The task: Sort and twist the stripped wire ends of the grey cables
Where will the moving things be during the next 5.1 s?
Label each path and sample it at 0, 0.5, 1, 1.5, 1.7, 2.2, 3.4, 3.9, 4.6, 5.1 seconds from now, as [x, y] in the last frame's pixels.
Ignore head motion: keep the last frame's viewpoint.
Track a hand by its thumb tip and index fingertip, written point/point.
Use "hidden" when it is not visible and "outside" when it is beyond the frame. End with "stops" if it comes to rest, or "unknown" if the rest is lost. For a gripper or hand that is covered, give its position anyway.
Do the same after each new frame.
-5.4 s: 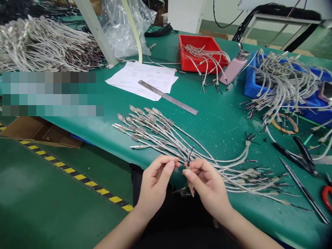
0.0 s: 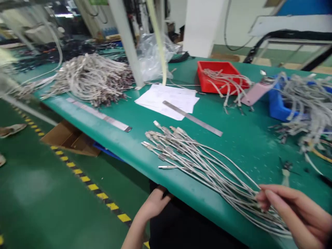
bundle of grey cables: [213, 173] [213, 173] [213, 173] [213, 173] [213, 173] [213, 173] [214, 178] [220, 183] [223, 180] [223, 180]
left hand: [173, 191]/[172, 184] [257, 194]/[260, 197] [274, 196]/[259, 192] [274, 199]/[257, 192] [272, 200]/[257, 193] [274, 205]/[256, 192] [265, 232]/[261, 210] [261, 225]/[256, 211] [267, 224]/[260, 211] [267, 217]/[262, 207]

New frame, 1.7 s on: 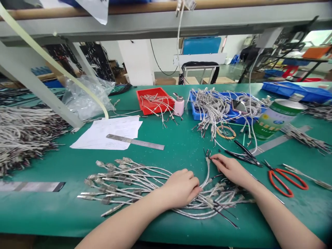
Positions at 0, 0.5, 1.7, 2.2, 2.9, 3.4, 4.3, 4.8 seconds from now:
bundle of grey cables: [163, 187] [163, 187] [166, 195] [171, 197] [172, 193] [173, 193] [169, 194] [174, 192]
left hand: [202, 191]/[196, 189] [203, 195]/[195, 189] [204, 225]/[201, 204] [201, 220]/[194, 208] [203, 216]/[197, 207] [202, 208]/[199, 201] [202, 217]/[198, 208] [207, 216]/[201, 207]

